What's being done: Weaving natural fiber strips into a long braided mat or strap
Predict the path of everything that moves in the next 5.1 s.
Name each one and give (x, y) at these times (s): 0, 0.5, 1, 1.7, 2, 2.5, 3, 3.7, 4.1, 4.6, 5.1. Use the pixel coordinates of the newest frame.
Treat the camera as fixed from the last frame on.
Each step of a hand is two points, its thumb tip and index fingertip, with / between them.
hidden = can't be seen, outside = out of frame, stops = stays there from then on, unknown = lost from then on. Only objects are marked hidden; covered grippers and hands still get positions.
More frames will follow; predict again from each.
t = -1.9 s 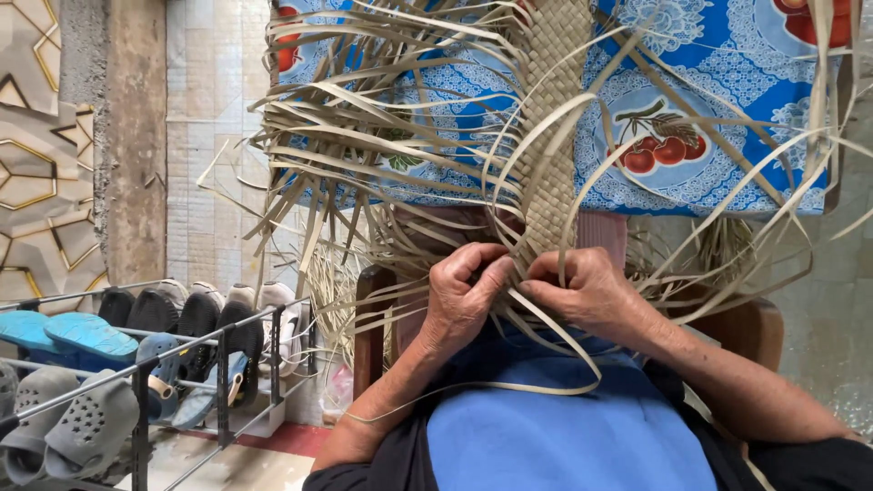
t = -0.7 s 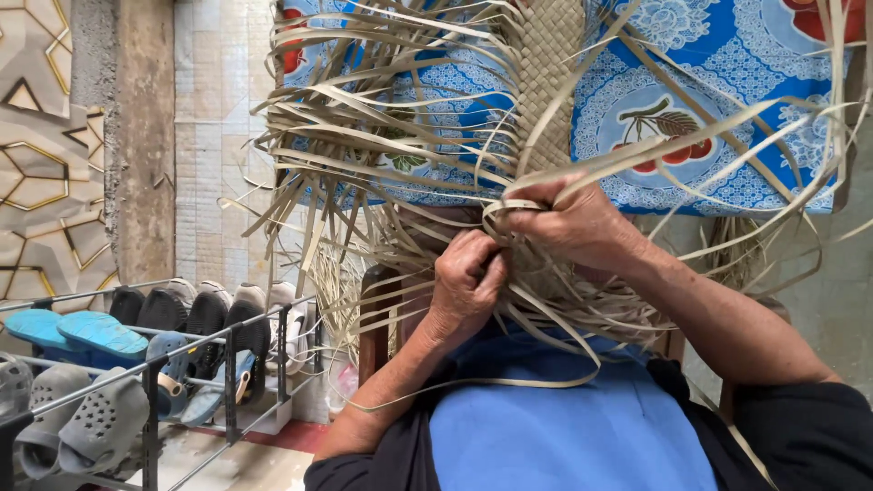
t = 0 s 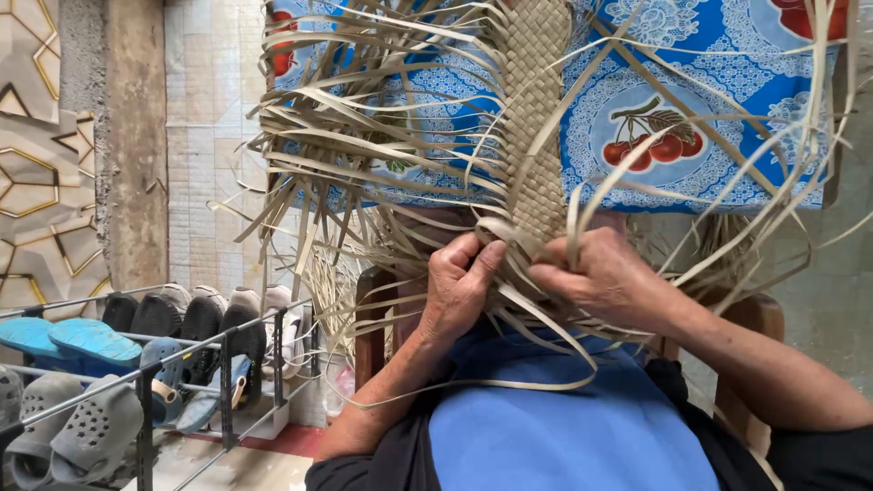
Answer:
woven fiber strap with loose strips: (533, 153) (534, 155) (515, 146) (519, 152) (519, 153) (518, 153) (517, 153) (520, 148) (528, 151) (504, 144) (505, 148)
left hand: (499, 247)/(498, 258) (502, 247)/(500, 252) (498, 242)/(503, 247) (492, 241)/(497, 258) (498, 232)/(504, 245) (503, 241)/(501, 251) (498, 243)/(500, 248) (501, 230)/(500, 254) (515, 232)/(486, 253) (499, 217)/(486, 205) (319, 116)/(292, 112)
right hand: (536, 274)/(540, 283) (535, 263)/(516, 267) (511, 238)/(497, 235) (520, 263)/(522, 267) (549, 268)/(544, 275) (540, 264)/(530, 266) (514, 233)/(515, 235) (528, 266)/(535, 254) (547, 379)/(527, 332) (538, 300)/(570, 283) (554, 286)/(569, 295)

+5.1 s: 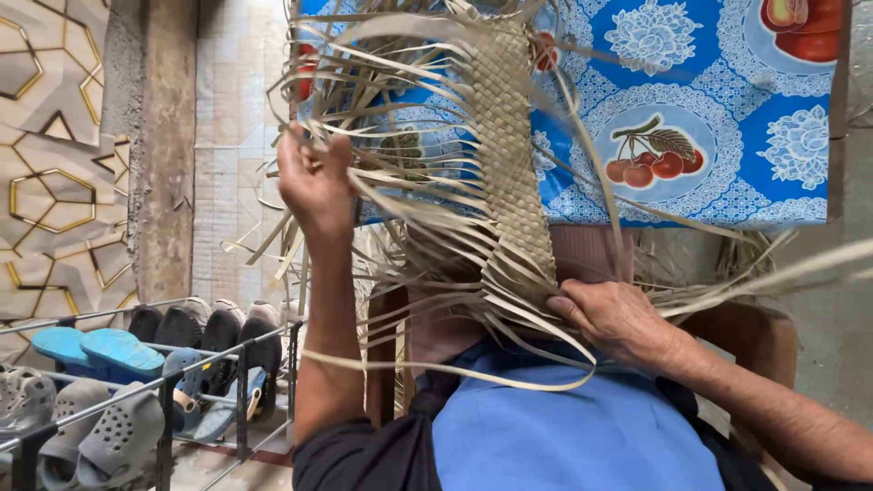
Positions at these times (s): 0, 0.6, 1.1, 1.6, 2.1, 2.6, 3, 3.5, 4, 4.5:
left hand: (333, 139)/(309, 135) (499, 251)/(491, 263) (502, 257)/(513, 244) (507, 236)/(498, 239) (495, 234)/(485, 245) (485, 251)/(483, 232) (486, 258)/(488, 247) (478, 252)/(481, 242) (480, 254)/(485, 248) (479, 265)/(489, 218)
right hand: (557, 300)/(572, 309) (536, 208)/(527, 204) (509, 223)/(522, 214) (529, 203)/(536, 186) (501, 233)/(494, 224) (500, 236)/(496, 228) (494, 243)/(489, 231) (484, 248)/(484, 231) (485, 237)/(501, 233) (499, 235)/(496, 234)

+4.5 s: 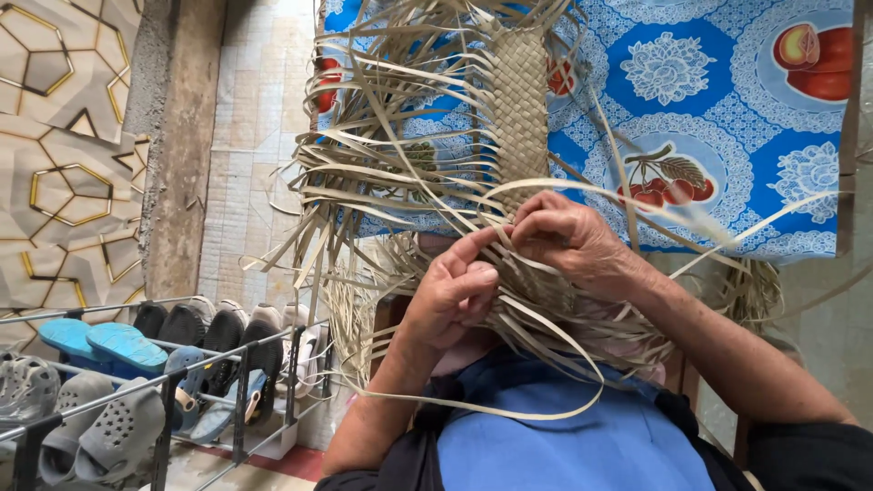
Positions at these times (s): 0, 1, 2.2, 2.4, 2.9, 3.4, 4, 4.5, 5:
woven fiber strap with loose strips: (521, 169) (520, 180) (755, 170) (736, 103) (649, 150) (644, 147) (640, 142) (616, 142) (617, 153)
left hand: (495, 278)/(506, 232) (494, 286)/(455, 264) outside outside (571, 273)/(537, 261) (569, 239)/(562, 214) (553, 240)/(533, 250) (544, 256)/(544, 252) (544, 250)/(544, 239)
right hand: (514, 250)/(512, 248) (562, 193)/(554, 178) (710, 259)/(707, 234) (696, 140)/(704, 129) (633, 217)/(632, 201) (595, 219)/(593, 212) (590, 207)/(593, 207) (578, 201)/(587, 220) (575, 194)/(590, 220)

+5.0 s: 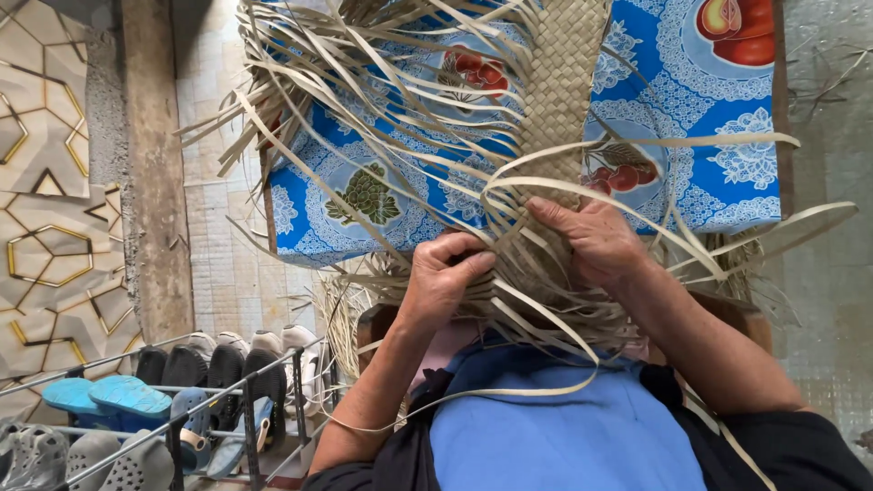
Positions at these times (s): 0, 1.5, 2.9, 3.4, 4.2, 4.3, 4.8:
woven fiber strap with loose strips: (551, 153) (550, 144) (548, 161) (547, 157) (534, 152) (536, 150) (528, 158)
right hand: (517, 198)/(538, 220) (492, 235)/(493, 232) (527, 284)/(524, 285) (526, 284)/(522, 276) (491, 242)/(484, 234) (484, 239)/(481, 233) (531, 275)/(528, 271)

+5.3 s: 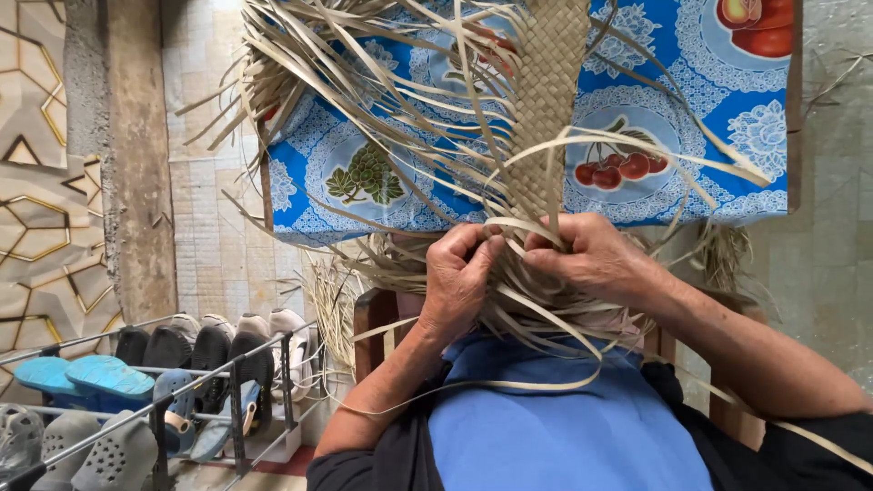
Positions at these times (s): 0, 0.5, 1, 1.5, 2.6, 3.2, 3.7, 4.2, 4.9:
woven fiber strap with loose strips: (537, 139) (534, 134) (530, 133) (532, 137) (525, 137) (517, 134) (520, 139) (515, 147) (514, 144)
left hand: (501, 237)/(502, 239) (503, 238)/(495, 245) (497, 238)/(496, 239) (500, 234)/(500, 253) (503, 240)/(495, 244) (494, 223)/(497, 228) (487, 230)/(485, 253) (490, 224)/(479, 239) (488, 217)/(485, 223)
right hand: (525, 266)/(526, 263) (513, 238)/(524, 258) (492, 227)/(486, 224) (515, 266)/(521, 272) (514, 234)/(499, 235) (499, 217)/(499, 219) (516, 259)/(519, 260) (712, 195)/(772, 147) (550, 291)/(562, 286)

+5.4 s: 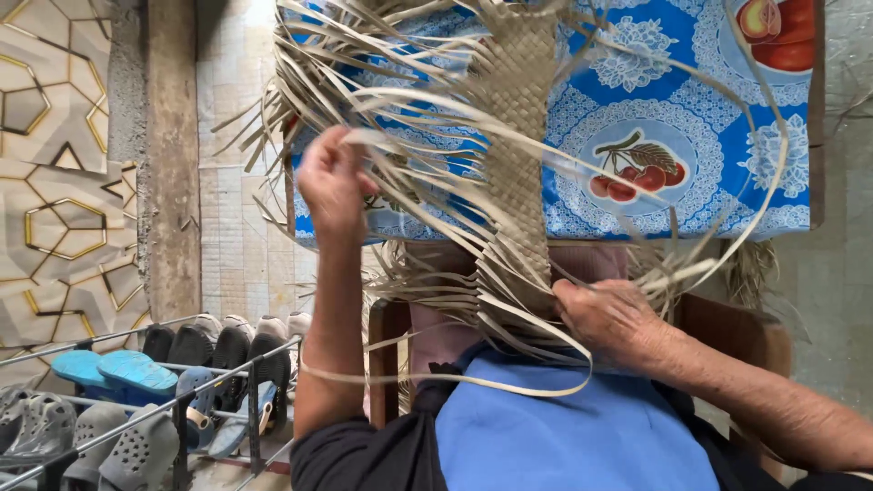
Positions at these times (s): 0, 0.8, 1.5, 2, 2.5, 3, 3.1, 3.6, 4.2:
left hand: (351, 142)/(352, 143) (498, 242)/(481, 239) (502, 256)/(495, 229) (163, 453)/(66, 451) (497, 237)/(446, 196) (510, 207)/(520, 198) (490, 201)/(501, 187) (572, 296)/(565, 234) (459, 238)/(458, 264)
right hand: (560, 307)/(573, 312) (509, 237)/(488, 216) (509, 243)/(504, 243) (505, 241)/(490, 238) (517, 222)/(506, 193) (612, 197)/(571, 185) (816, 150)/(737, 133) (722, 188)/(642, 234) (556, 171)/(564, 127)

